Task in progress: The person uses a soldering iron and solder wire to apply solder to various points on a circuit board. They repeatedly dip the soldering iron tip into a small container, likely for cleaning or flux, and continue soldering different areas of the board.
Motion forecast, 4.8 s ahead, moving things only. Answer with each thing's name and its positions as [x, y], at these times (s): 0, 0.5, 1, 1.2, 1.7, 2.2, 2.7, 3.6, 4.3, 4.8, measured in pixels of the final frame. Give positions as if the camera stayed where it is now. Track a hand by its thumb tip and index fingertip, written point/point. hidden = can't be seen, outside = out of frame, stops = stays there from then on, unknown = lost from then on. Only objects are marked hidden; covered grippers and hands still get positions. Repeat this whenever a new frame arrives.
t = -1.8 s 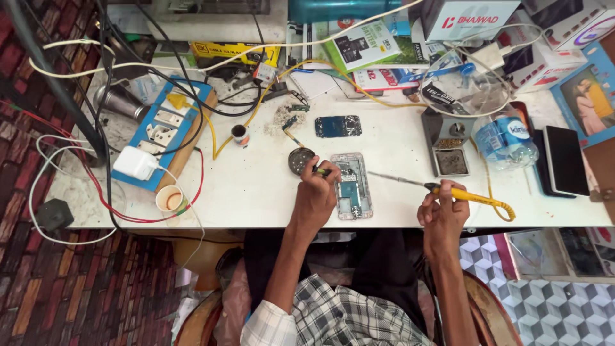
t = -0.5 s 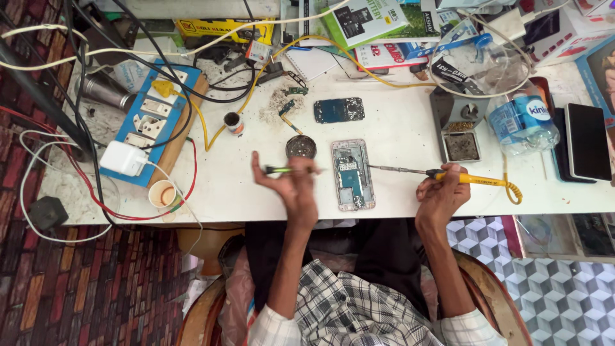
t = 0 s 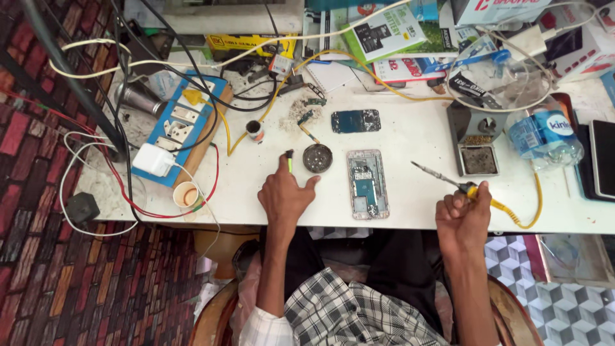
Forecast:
yellow soldering iron: [469, 189] [455, 196] [451, 196] [453, 197] [456, 210] [462, 207] [447, 217] [450, 218] [450, 214] [464, 209]
small round metal tin: [317, 158] [333, 162] [388, 174] [385, 175] [382, 175] [383, 181] [372, 175] [374, 179] [375, 178] [377, 185]
green and black screwdriver: [289, 163] [316, 163] [376, 170] [367, 170] [376, 188] [374, 200] [361, 199] [364, 205] [367, 209] [369, 215]
left hand: [317, 179]/[287, 156] [347, 174]/[323, 147] [397, 193]/[382, 154] [394, 194]/[372, 163] [380, 195]/[380, 160] [370, 200]/[379, 167] [351, 193]/[366, 162] [354, 199]/[367, 167] [376, 194]/[369, 167] [374, 200]/[369, 172]
right hand: [488, 183]/[469, 196] [478, 193]/[457, 191] [464, 193]/[450, 190] [464, 194]/[452, 189] [462, 200]/[453, 204] [470, 203]/[463, 199] [453, 210]/[446, 209] [456, 211]/[447, 211] [460, 205]/[452, 206] [475, 203]/[467, 201]

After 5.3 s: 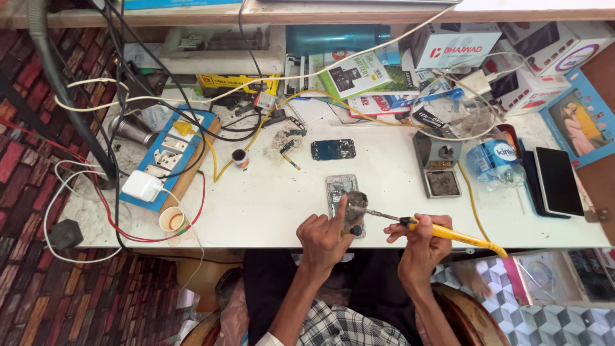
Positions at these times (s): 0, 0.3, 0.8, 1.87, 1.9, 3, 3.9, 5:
yellow soldering iron: [421, 226] [439, 220] [441, 201] [427, 203] [425, 203] [429, 207] stops
small round metal tin: [355, 206] [350, 202] [305, 195] [301, 191] stops
green and black screwdriver: [350, 231] [344, 220] [294, 198] [318, 193] [316, 191] [328, 186] [327, 181] [325, 180]
left hand: [345, 226]/[345, 193] [341, 214]/[338, 188] [321, 204]/[290, 189] [332, 192]/[324, 175] [333, 191]/[322, 174] [332, 183]/[321, 162] [331, 181]/[319, 159] [332, 180]/[319, 157]
right hand: [426, 218]/[420, 218] [450, 212]/[441, 213] [452, 199]/[440, 197] [435, 199]/[422, 196] [435, 199]/[422, 195] [437, 198]/[425, 201] stops

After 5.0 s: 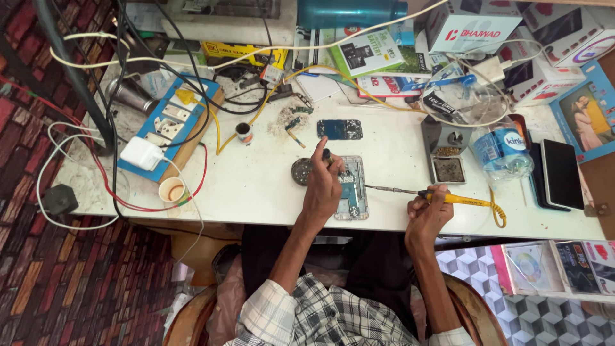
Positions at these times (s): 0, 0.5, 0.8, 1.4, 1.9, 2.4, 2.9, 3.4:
yellow soldering iron: [432, 195] [433, 192] [427, 185] [422, 182] stops
left hand: [337, 162]/[325, 137] [335, 170]/[326, 138] [339, 174]/[333, 142] [338, 170]/[331, 143] [337, 174]/[332, 150] stops
right hand: [446, 186]/[430, 192] [450, 184]/[430, 187] [435, 175]/[427, 180] [429, 170]/[419, 177] [424, 170]/[415, 178] [427, 171]/[418, 180] stops

